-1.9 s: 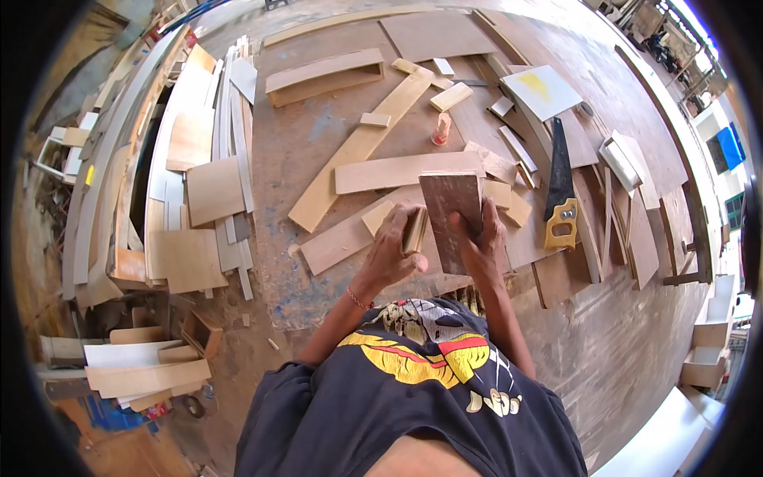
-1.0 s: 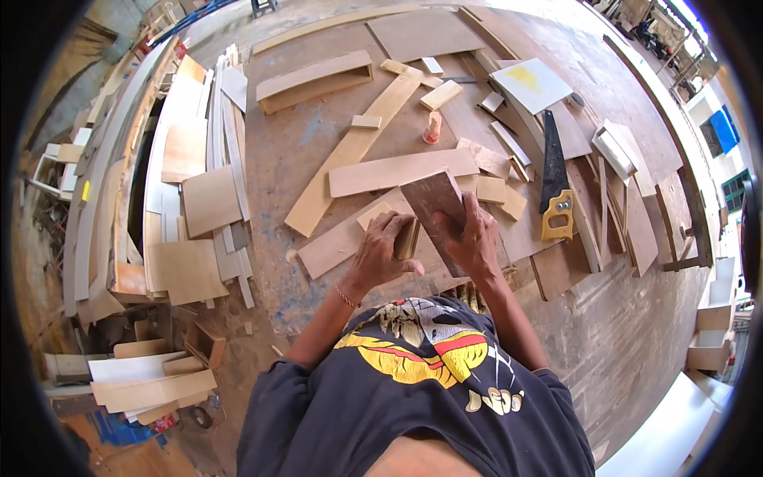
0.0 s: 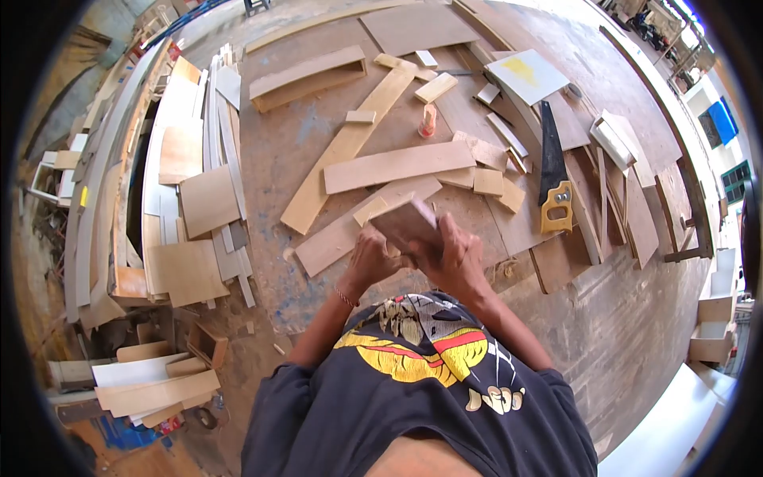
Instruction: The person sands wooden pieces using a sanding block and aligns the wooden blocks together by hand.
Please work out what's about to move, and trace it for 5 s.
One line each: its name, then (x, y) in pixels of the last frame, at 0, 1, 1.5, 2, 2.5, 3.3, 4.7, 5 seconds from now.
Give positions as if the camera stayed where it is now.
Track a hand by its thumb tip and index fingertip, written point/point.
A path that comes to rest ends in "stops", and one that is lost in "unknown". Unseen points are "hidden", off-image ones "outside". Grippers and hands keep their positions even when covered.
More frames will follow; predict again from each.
dark brown sanding block: (414, 235) (423, 216) (433, 212) (414, 220) (404, 225) (420, 236) (436, 239) (431, 233)
small light plywood pieces: (392, 247) (396, 239) (407, 239) (392, 236) (384, 240) (393, 236) (404, 239) (402, 237)
left hand: (417, 268)/(405, 228) (416, 258)/(401, 232) (424, 258)/(414, 223) (385, 246)/(401, 224) (372, 231)/(399, 220) (375, 211)/(406, 210) (403, 242)/(400, 229) (398, 243)/(392, 231)
right hand: (414, 241)/(434, 231) (420, 216)/(442, 208) (430, 213)/(450, 207) (414, 227)/(437, 220) (404, 232)/(428, 222) (418, 221)/(430, 213) (432, 230)/(448, 225) (426, 227)/(443, 223)

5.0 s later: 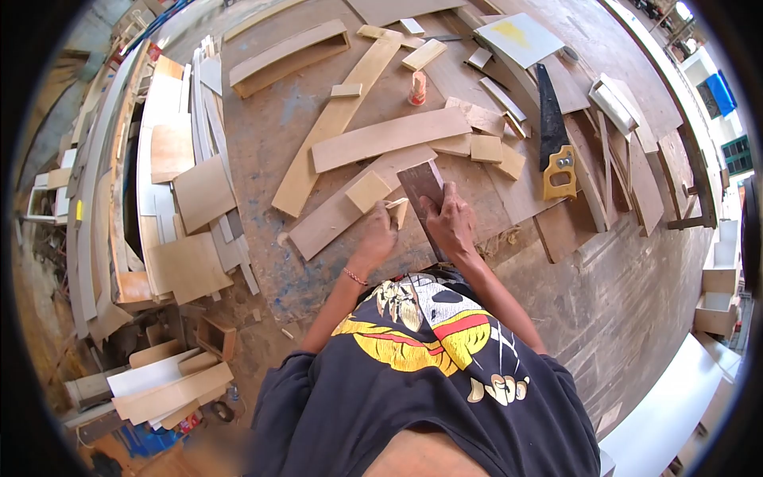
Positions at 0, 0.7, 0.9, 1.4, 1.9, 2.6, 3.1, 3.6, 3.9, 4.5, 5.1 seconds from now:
dark brown sanding block: (428, 206) (410, 209) (418, 204) (409, 216) (418, 205) (411, 206) (409, 216) (420, 209) (428, 212) (422, 211) (435, 199)
small light plywood pieces: (398, 212) (393, 223) (399, 222) (396, 234) (392, 214) (383, 215) (382, 218) (391, 214) (400, 225) (398, 224) (410, 221)
left hand: (395, 219)/(387, 206) (389, 230)/(381, 213) (391, 235)/(382, 215) (392, 234)/(382, 217) (392, 228)/(381, 215) (386, 224)/(372, 213) (387, 221)/(373, 216) (392, 223)/(380, 216) (396, 232)/(384, 218) (396, 231)/(389, 222) (406, 233)/(406, 218)
right hand: (423, 200)/(440, 194) (406, 207)/(424, 202) (413, 204)/(431, 195) (406, 218)/(425, 210) (410, 205)/(428, 199) (403, 208)/(421, 201) (405, 219)/(423, 212) (415, 212)/(433, 206) (426, 216)/(443, 208) (421, 216)/(440, 206) (428, 203)/(448, 195)

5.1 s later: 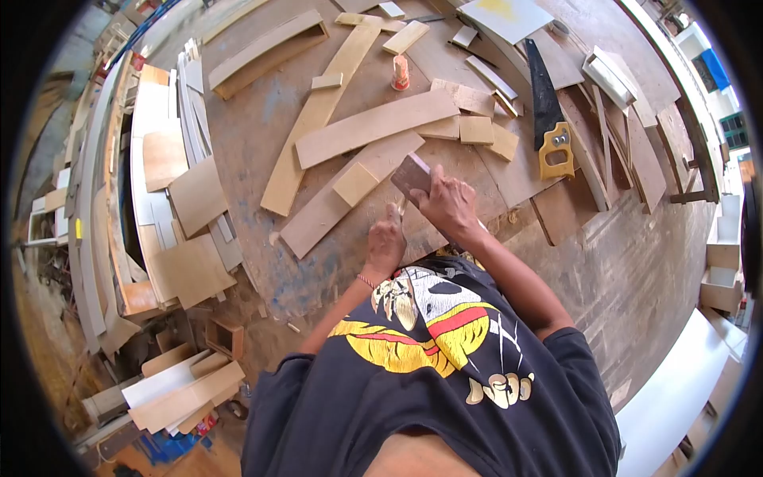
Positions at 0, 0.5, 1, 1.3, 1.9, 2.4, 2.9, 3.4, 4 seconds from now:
dark brown sanding block: (422, 187) (415, 192) (408, 197) (412, 194) (416, 190) (410, 181) (414, 190) (415, 203) (435, 198)
right hand: (415, 193)/(436, 182) (410, 198)/(433, 189) (408, 206)/(431, 194) (409, 203)/(432, 193) (408, 192)/(430, 181) (406, 187)/(427, 177) (412, 197)/(433, 186) (414, 212)/(436, 200) (429, 187)/(452, 183)

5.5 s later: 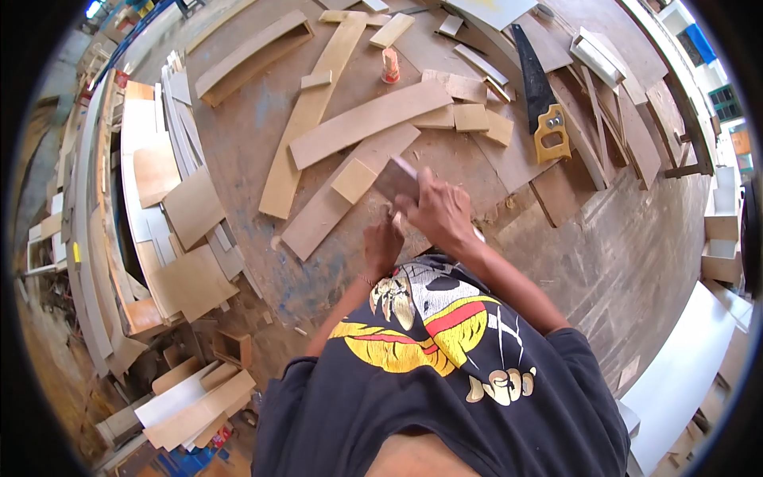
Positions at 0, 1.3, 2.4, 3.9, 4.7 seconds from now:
dark brown sanding block: (407, 191) (431, 178) (400, 167) (433, 178) (415, 179)
small light plywood pieces: (395, 217) (403, 187) hidden (409, 185) (405, 193)
left hand: (396, 219)/(392, 212) (404, 194)/(401, 184) (404, 200)/(404, 189) (405, 196)/(401, 192) (399, 197)/(400, 194)
right hand: (403, 198)/(425, 188) (426, 172)/(444, 163) (404, 169)/(406, 162) (426, 177)/(442, 160) (425, 188)/(428, 181)

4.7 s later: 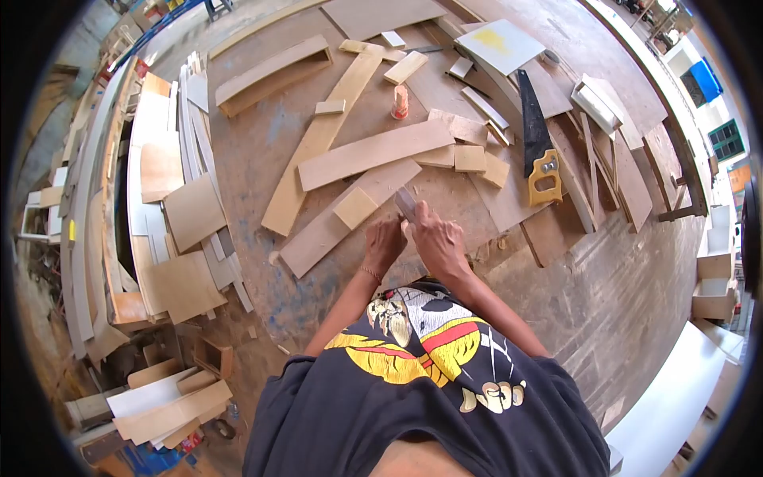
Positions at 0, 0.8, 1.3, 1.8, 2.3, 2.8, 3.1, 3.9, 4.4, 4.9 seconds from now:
dark brown sanding block: (412, 211) (408, 223) (422, 240) (412, 229) (414, 220) (431, 230) (412, 214) (448, 236) (457, 215) (445, 212)
small light plywood pieces: (402, 224) (396, 226) (401, 217) (397, 232) (399, 229) (400, 217) (398, 226) (401, 213) (414, 206) (413, 217)
left hand: (396, 227)/(397, 225) (397, 229)/(392, 227) (397, 228)/(392, 228) (393, 228)/(393, 229) (395, 232)/(394, 226) (395, 228)/(392, 227) (397, 230)/(391, 231) (399, 213)/(389, 205) (410, 213)/(405, 202) (413, 221)/(412, 214)
right hand: (421, 220)/(424, 214) (412, 234)/(423, 222) (423, 250)/(433, 231) (413, 242)/(423, 228) (425, 228)/(426, 219) (428, 238)/(442, 226) (416, 224)/(425, 215) (444, 233)/(460, 222) (456, 205)/(473, 202) (440, 216)/(459, 211)

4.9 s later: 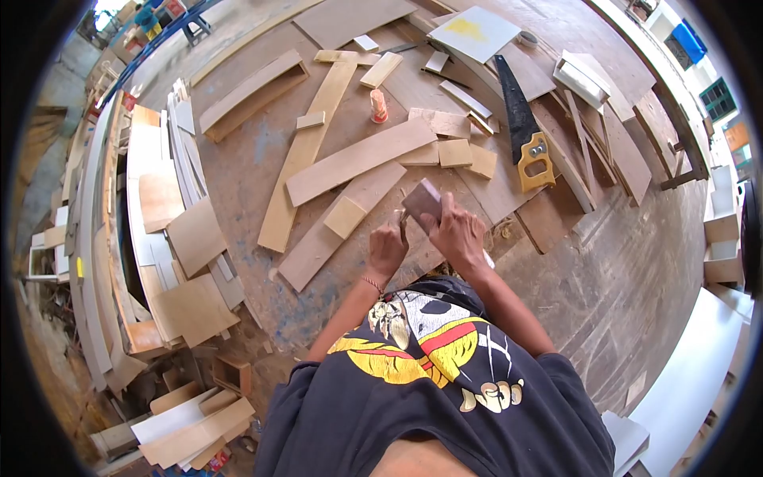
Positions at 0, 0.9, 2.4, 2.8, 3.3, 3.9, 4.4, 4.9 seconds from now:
dark brown sanding block: (430, 211) (431, 201) (419, 206) (416, 204) (418, 206) (427, 199) stops
right hand: (426, 216)/(444, 209) (425, 204)/(445, 199) (414, 213)/(435, 202) (412, 213)/(435, 204) (413, 211)/(434, 203) (421, 200)/(443, 193) (421, 195)/(441, 188) (424, 195)/(445, 188)

